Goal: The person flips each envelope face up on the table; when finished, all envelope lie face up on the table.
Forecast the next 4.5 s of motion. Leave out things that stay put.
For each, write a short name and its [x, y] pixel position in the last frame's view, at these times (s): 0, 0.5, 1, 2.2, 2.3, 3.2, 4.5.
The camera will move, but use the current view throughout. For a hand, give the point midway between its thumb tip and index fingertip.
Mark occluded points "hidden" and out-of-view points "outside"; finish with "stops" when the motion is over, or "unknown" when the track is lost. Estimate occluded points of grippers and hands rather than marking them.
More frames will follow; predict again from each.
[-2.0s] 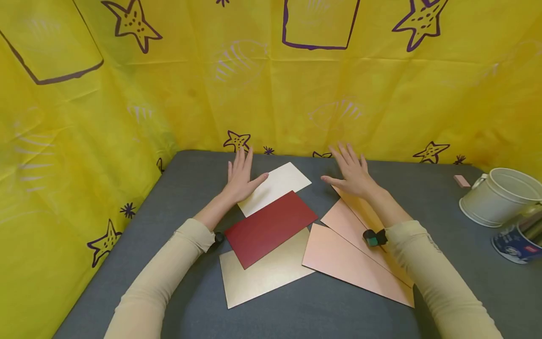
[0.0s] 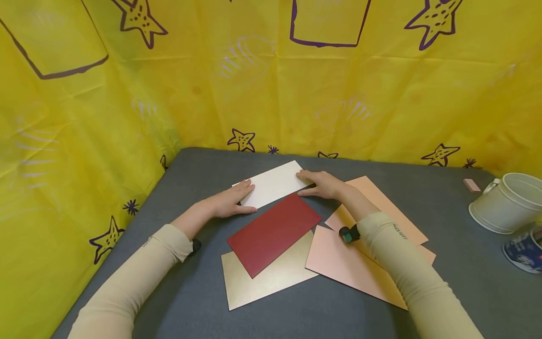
white envelope: [274, 185] [273, 187] [275, 189] [270, 172] [270, 171] [267, 164] [267, 167]
left hand: [251, 198] [247, 198] [248, 198] [231, 177] [232, 179] [227, 166] [231, 172]
right hand: [296, 184] [297, 186] [299, 187] [302, 175] [301, 175] [296, 171] [295, 171]

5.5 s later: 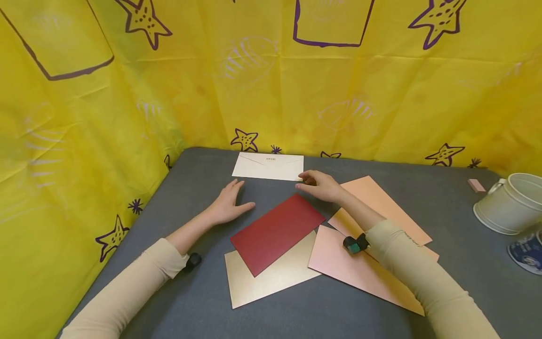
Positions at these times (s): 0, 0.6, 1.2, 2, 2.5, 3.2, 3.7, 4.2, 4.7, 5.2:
red envelope: [276, 234] [275, 233] [277, 232] [274, 224] [267, 210] [262, 200] [261, 195] stops
left hand: [244, 193] [254, 247] [255, 252] [247, 243] [229, 223] [224, 216] [219, 195] stops
right hand: [296, 182] [297, 217] [298, 220] [299, 213] [297, 206] [296, 201] [298, 206] stops

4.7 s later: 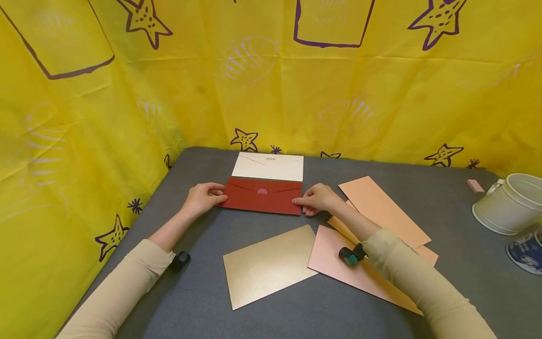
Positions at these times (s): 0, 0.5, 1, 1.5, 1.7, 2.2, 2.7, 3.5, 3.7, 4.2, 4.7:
gold envelope: [270, 266] [270, 266] [270, 266] [270, 266] [270, 266] [270, 266] [270, 266] [268, 262] [266, 261] [265, 260] [262, 257]
left hand: [220, 193] [221, 193] [222, 193] [223, 195] [223, 195] [227, 202] [249, 245] [243, 274] [241, 272] [239, 271] [233, 272]
right hand: [296, 207] [295, 207] [295, 207] [295, 207] [296, 208] [297, 208] [294, 237] [291, 256] stops

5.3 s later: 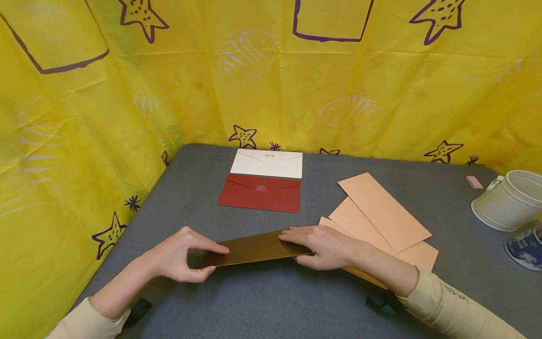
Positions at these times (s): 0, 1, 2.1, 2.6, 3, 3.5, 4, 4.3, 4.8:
gold envelope: [254, 249] [251, 232] [250, 236] [250, 234] [251, 235] [251, 234] [270, 244] stops
left hand: [216, 265] [206, 229] [207, 225] [208, 224] [208, 224] [210, 224] [259, 222] [297, 213] [338, 189]
right hand: [285, 249] [290, 239] [293, 243] [292, 242] [292, 242] [294, 244] [314, 230] [347, 219] [385, 219]

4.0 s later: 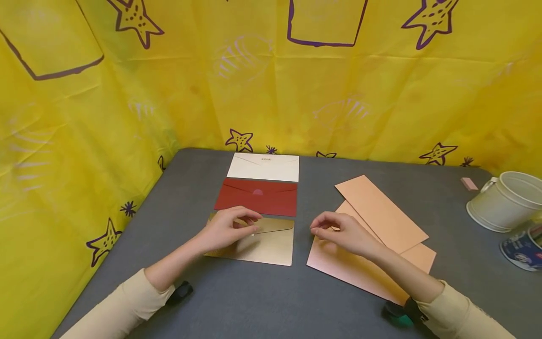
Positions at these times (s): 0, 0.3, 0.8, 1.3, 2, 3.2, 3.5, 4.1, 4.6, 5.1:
pink envelope: [380, 213] [380, 213] [380, 213] [377, 210] [376, 211] [371, 195] [363, 196] [363, 192] [346, 169] [342, 170]
left hand: [256, 226] [294, 216] [334, 192] [339, 187] [334, 188] [331, 173] [321, 177] [313, 195] [303, 172] [304, 173]
right hand: [310, 234] [343, 222] [381, 221] [391, 235] [394, 233] [406, 204] [400, 202] [392, 211] [377, 182] [374, 174]

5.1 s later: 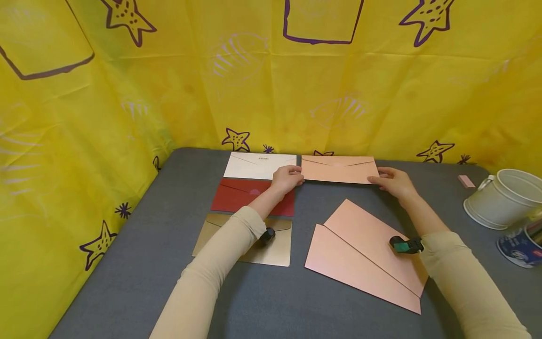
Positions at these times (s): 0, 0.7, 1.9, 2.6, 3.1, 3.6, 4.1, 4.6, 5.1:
pink envelope: [377, 245] [377, 245] [377, 245] [377, 245] [375, 243] [375, 241] [375, 235] [372, 220] [364, 212]
left hand: [301, 173] [302, 173] [318, 184] [335, 220] [335, 226] [335, 226] [336, 219] [329, 208] [315, 204]
right hand: [372, 173] [370, 176] [374, 177] [380, 226] [389, 253] [387, 253] [389, 249] [405, 228] [401, 228]

